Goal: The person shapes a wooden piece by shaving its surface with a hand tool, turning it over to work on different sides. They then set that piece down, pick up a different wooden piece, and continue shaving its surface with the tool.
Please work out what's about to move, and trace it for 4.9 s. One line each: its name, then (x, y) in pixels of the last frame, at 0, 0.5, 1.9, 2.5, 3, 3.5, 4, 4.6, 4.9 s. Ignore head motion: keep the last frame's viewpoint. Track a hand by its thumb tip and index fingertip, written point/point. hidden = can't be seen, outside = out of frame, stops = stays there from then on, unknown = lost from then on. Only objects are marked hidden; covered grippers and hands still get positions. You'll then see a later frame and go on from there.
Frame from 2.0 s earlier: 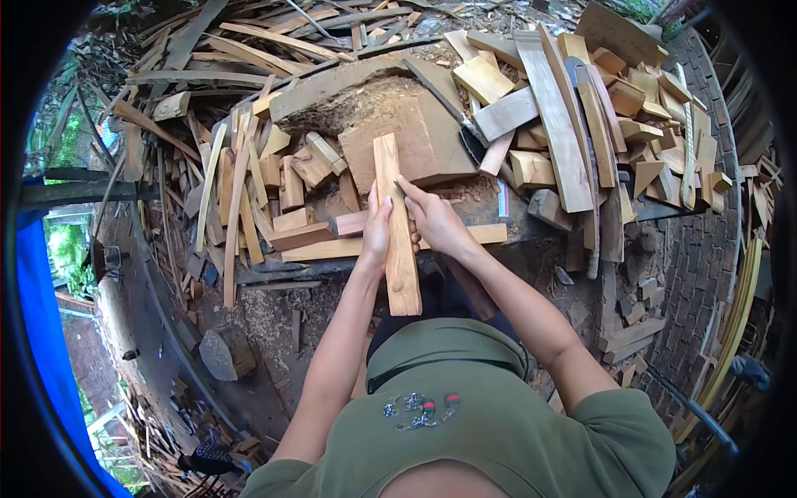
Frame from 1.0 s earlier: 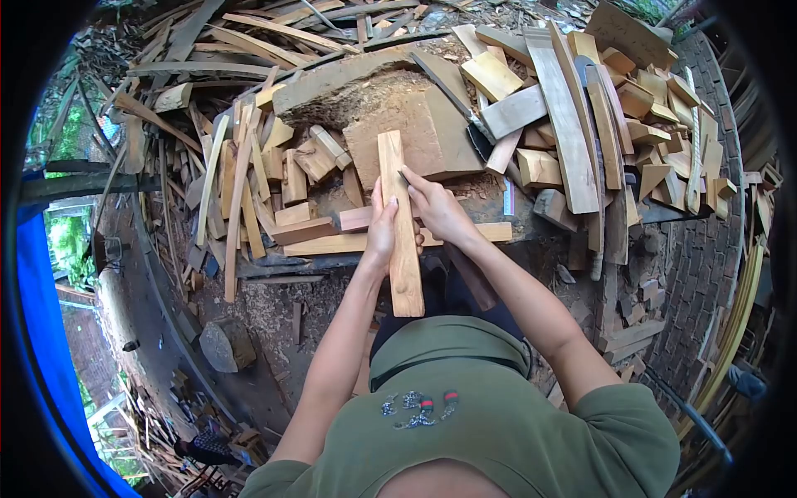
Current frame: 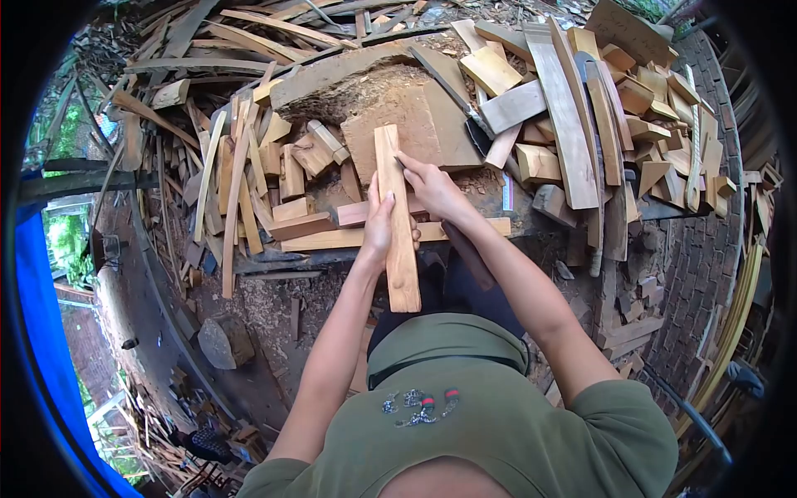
flat light-brown wooden slat: (396, 218) (396, 215) (394, 212) (403, 214) (408, 213) stops
carving knife with dark wooden handle: (400, 163) (398, 174) (392, 181) (397, 155) (406, 180) (405, 177) (400, 157) (415, 200) (407, 176)
right hand: (408, 173)/(403, 158) (404, 180)/(400, 161) (403, 190)/(399, 169) (405, 163)/(403, 146) (416, 189)/(413, 171) (416, 188)/(411, 166) (404, 160)/(402, 147) (424, 207)/(419, 184) (416, 186)/(415, 169)

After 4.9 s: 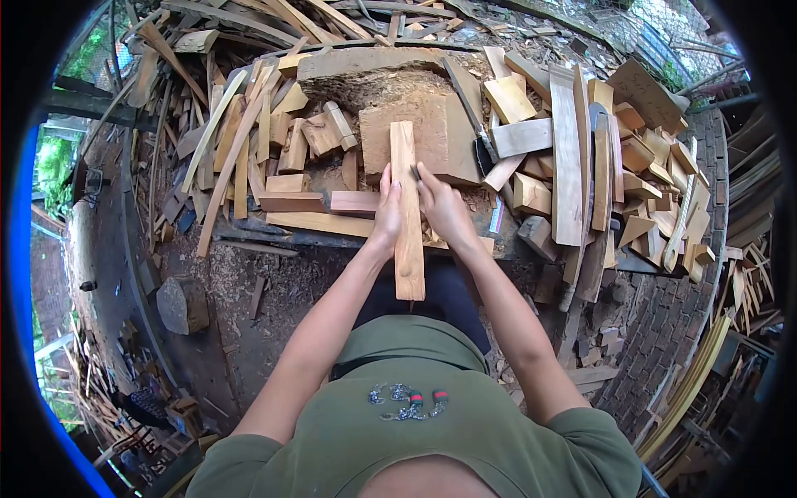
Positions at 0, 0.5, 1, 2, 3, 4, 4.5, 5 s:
flat light-brown wooden slat: (406, 210) (403, 207) (404, 170) (405, 162) (408, 163) (398, 158) stops
carving knife with dark wooden handle: (415, 174) (420, 152) (425, 186) (412, 204) (413, 177) (400, 196) (404, 159) (399, 160)
left hand: (392, 183)/(391, 166) (393, 173)/(402, 166) (396, 175)/(413, 173) (397, 186)/(426, 186) (395, 188)/(403, 173) (382, 179)/(394, 164) (391, 183)/(401, 171) (387, 182)/(402, 172)
right hand: (422, 185)/(423, 169) (424, 159)/(424, 144) (421, 209)/(433, 179) (421, 218)/(419, 193) (419, 190)/(420, 168) (408, 207)/(407, 180) (410, 167)/(411, 150) (404, 169)/(405, 150)

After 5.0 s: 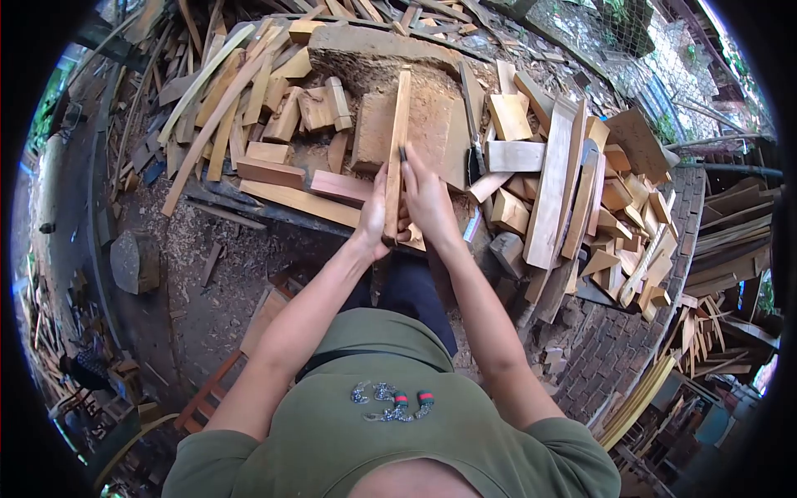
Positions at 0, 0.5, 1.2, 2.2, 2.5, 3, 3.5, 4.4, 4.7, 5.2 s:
flat light-brown wooden slat: (397, 154) (395, 153) (395, 150) (390, 180) (372, 202) (391, 166) (388, 160) stops
carving knife with dark wooden handle: (402, 154) (396, 180) (396, 156) (463, 118) (457, 166) (437, 220) (407, 180) (399, 176) stops
left hand: (384, 174)/(398, 166) (374, 167)/(403, 182) (377, 170)/(394, 165) (362, 182)/(387, 199) (342, 170)/(378, 201) (403, 178)/(395, 168) (383, 183)/(382, 165) (376, 180)/(364, 157) (380, 181)/(369, 157) (382, 189)/(377, 166)
right hand: (407, 165)/(410, 146) (401, 192)/(402, 169) (400, 169)/(405, 148) (433, 134)/(455, 87) (448, 195)/(445, 165) (420, 184)/(413, 206) (408, 190)/(411, 177) stops

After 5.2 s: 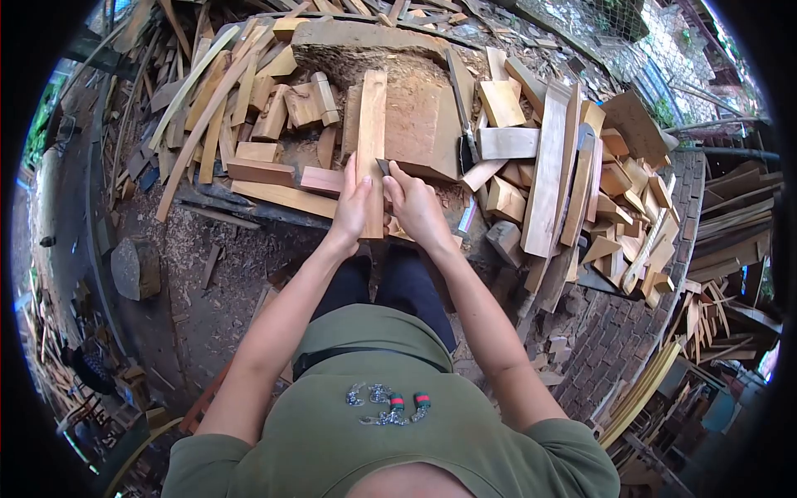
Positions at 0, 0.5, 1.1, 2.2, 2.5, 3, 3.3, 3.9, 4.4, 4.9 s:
carving knife with dark wooden handle: (384, 167) (385, 175) (384, 162) (386, 166) (383, 178) (382, 163) (380, 142) (383, 134) (388, 101) (393, 121)
left hand: (368, 181)/(364, 158) (365, 177)/(359, 152) (366, 174)/(363, 150) (368, 179)/(365, 156) (363, 178)/(359, 155) (366, 179)/(368, 158) (367, 180)/(370, 160) (361, 182)/(364, 163) (351, 187)/(371, 181) (375, 186)/(372, 168)
right hand: (389, 178)/(393, 167) (390, 182)/(395, 167) (390, 171)/(395, 163) (392, 178)/(395, 170) (388, 185)/(391, 172) (388, 179)/(393, 165) (386, 151)/(390, 143) (387, 142)/(388, 146) (393, 105)/(386, 109) (396, 129)/(398, 121)

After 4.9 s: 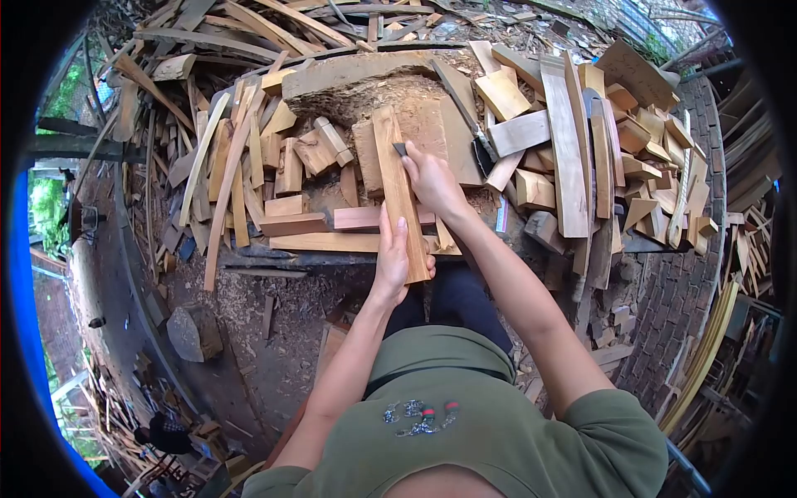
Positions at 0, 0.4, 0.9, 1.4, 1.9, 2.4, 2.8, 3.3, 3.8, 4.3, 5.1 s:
flat light-brown wooden slat: (400, 195) (401, 193) (405, 195) (408, 193) (396, 213) (339, 134) (394, 153) (396, 155) (401, 154) (405, 157) (407, 162)
carving knife with dark wooden handle: (401, 149) (400, 149) (400, 148) (396, 144) (464, 188) (441, 254) (429, 181) (409, 194) (413, 187) (416, 177) (418, 181)
left hand: (401, 219)/(395, 200) (405, 218)/(394, 198) (412, 215)/(399, 195) (414, 216)/(407, 196) (365, 237)/(378, 212) (360, 156)/(379, 146) (381, 157)/(405, 171) (387, 164)/(390, 149) (391, 165)/(393, 150) (396, 170)/(402, 155) (396, 175)/(400, 159)
right hand: (407, 157)/(406, 148) (407, 156)/(409, 145) (406, 156)/(408, 147) (403, 154)/(402, 144) (433, 126)/(437, 138) (427, 186)/(419, 196) (434, 190)/(429, 185) (417, 201)/(417, 183) (421, 198)/(423, 183) (423, 191)/(422, 174) (426, 190)/(422, 175)

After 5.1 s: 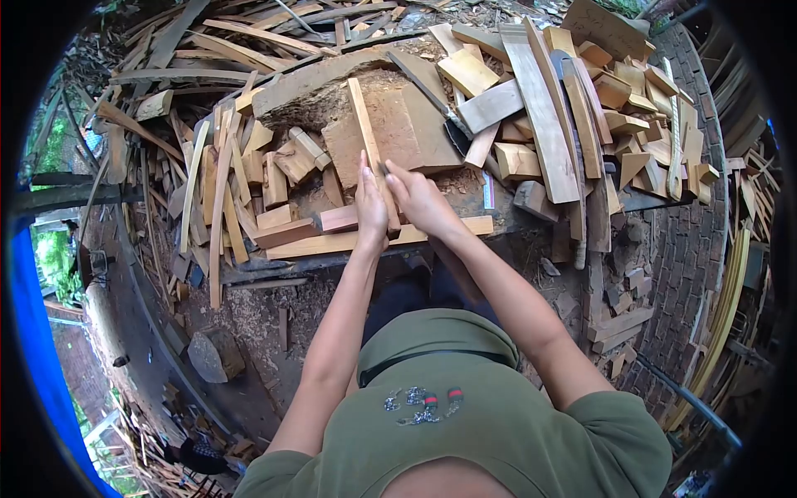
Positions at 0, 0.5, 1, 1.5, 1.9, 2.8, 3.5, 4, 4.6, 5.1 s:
carving knife with dark wooden handle: (384, 171) (379, 188) (378, 163) (385, 188) (384, 166) (384, 160) (369, 186) (371, 185) (369, 155) (368, 129)
left hand: (362, 168)/(366, 152) (356, 172)/(362, 156) (369, 166)/(373, 152) (363, 169)/(368, 152) (366, 167)/(370, 151) (361, 174)/(374, 159) (350, 174)/(380, 188) (346, 178)/(379, 184) (352, 183)/(382, 188) (349, 182)/(374, 186)
right hand: (391, 177)/(389, 163) (386, 195)/(384, 179) (386, 172)/(386, 157) (391, 191)/(390, 175) (394, 173)/(393, 161) (389, 167)/(383, 156) (376, 196)/(373, 178) (378, 198)/(378, 177) (374, 164)/(379, 163) (370, 135)/(374, 124)

